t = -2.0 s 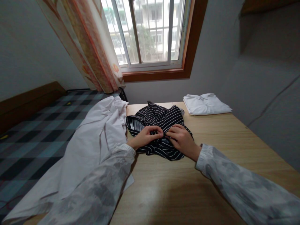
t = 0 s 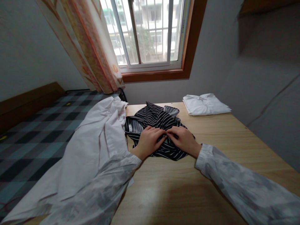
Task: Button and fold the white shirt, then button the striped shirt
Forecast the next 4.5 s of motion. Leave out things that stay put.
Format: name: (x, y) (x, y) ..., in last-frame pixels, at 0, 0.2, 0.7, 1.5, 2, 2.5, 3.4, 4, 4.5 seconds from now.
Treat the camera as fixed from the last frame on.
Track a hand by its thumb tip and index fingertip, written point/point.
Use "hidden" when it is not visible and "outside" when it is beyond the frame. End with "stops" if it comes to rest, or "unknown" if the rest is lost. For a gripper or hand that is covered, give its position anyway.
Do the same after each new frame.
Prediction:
black striped shirt: (158, 124) (159, 124) (159, 124) (163, 129) (160, 130) (154, 135) (136, 126) (90, 129) (108, 150)
left hand: (166, 137)/(166, 135) (166, 135)/(164, 136) (166, 135)/(165, 136) (159, 127)/(160, 129) (139, 135)/(125, 138) (135, 112)/(135, 113) (125, 73)/(124, 74) unknown
right hand: (168, 134)/(166, 134) (168, 132)/(167, 134) (168, 133)/(167, 133) (175, 127)/(173, 128) (174, 113)/(175, 112) (156, 124)/(152, 122) (149, 142)/(144, 127) (86, 118)/(92, 108) (131, 144)/(131, 131)

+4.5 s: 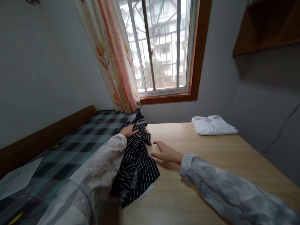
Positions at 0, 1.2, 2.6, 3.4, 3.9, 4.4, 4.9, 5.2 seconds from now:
black striped shirt: (135, 157) (127, 153) stops
white collared shirt: (213, 126) (200, 137) (188, 154) stops
left hand: (141, 130)/(136, 127) (177, 138)/(175, 136) (179, 144)/(180, 136) (180, 142)/(181, 143) stops
right hand: (151, 155)/(150, 144) (196, 144)/(196, 147) (185, 141)/(188, 145) (183, 141)/(186, 145) (183, 140)/(185, 144) stops

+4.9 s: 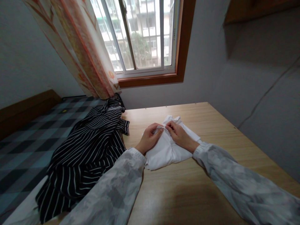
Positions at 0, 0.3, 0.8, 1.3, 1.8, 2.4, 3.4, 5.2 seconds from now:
white collared shirt: (169, 143) (169, 143) (169, 144) (169, 143) (169, 143) (171, 136) (151, 118) (184, 130)
left hand: (164, 129)/(165, 129) (165, 131)/(164, 132) (165, 132)/(165, 132) (164, 131)/(164, 131) (164, 130)/(164, 129) (158, 121)/(158, 121) (135, 107)/(134, 108) unknown
right hand: (166, 127)/(167, 130) (166, 128)/(166, 131) (164, 130)/(165, 129) (165, 129)/(167, 129) (166, 128)/(167, 129) (180, 118)/(180, 116) (153, 134)/(153, 130) (225, 132)/(216, 126)

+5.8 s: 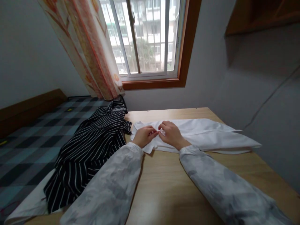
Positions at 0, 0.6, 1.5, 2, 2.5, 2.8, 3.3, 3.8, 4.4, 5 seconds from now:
white collared shirt: (192, 134) (191, 135) (191, 135) (190, 135) (188, 131) (190, 129) (188, 130) (191, 130) (191, 130) (177, 133)
left hand: (158, 133)/(157, 135) (159, 130)/(156, 132) (158, 130)/(155, 133) (157, 126)/(153, 130) (159, 128)/(158, 128) (175, 134)/(176, 134) (172, 130)/(170, 132) (173, 129)/(170, 132) (175, 129)/(171, 133) (163, 118)/(161, 121)
right hand: (158, 132)/(159, 132) (156, 133)/(158, 134) (158, 131)/(156, 133) (157, 139)/(157, 140) (179, 135)/(181, 136) (181, 135)/(182, 138) (169, 133)/(170, 132) (173, 132)/(170, 133) (175, 131)/(171, 133) (182, 127)/(182, 130)

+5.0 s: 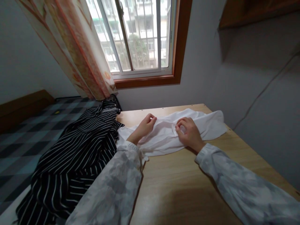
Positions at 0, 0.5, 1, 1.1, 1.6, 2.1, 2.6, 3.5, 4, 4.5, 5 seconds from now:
white collared shirt: (172, 133) (172, 134) (173, 136) (173, 136) (173, 136) (172, 133) (177, 133) (182, 134) stops
left hand: (157, 118)/(155, 121) (157, 129)/(155, 130) (171, 132)/(171, 132) (171, 131)/(171, 132) (171, 128)/(168, 131) (162, 121)/(160, 124) (169, 129)/(168, 124) (183, 126)/(183, 127) (186, 126)/(185, 127) stops
right hand: (177, 127)/(177, 130) (173, 132)/(178, 133) (173, 131)/(172, 132) (172, 131)/(172, 132) (173, 132)/(170, 133) (187, 126)/(190, 128) (193, 125)/(193, 125) (186, 128)/(189, 129) (186, 127)/(187, 130) stops

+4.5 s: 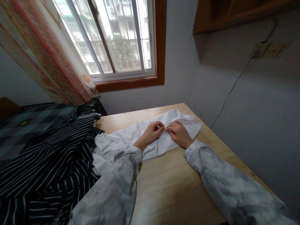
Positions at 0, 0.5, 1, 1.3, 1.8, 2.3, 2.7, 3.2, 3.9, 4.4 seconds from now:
white collared shirt: (161, 137) (162, 137) (161, 138) (161, 138) (159, 134) (147, 138) (139, 140) (142, 135) (148, 139) (153, 137)
left hand: (166, 128)/(164, 130) (166, 126)/(164, 129) (167, 127)/(163, 131) (165, 124)/(162, 128) (153, 116)/(154, 123) (133, 146)/(129, 137) (106, 146)/(104, 143) (99, 155)/(98, 152) (107, 163)/(113, 158) (98, 161)/(106, 162)
right hand: (167, 130)/(167, 134) (167, 129)/(167, 134) (166, 131)/(167, 135) (165, 133)/(165, 136) (189, 123)/(195, 132) (158, 125)/(157, 120) (151, 119)/(151, 118) (167, 139)/(174, 137) (158, 135)/(162, 130) (183, 91)/(188, 86)

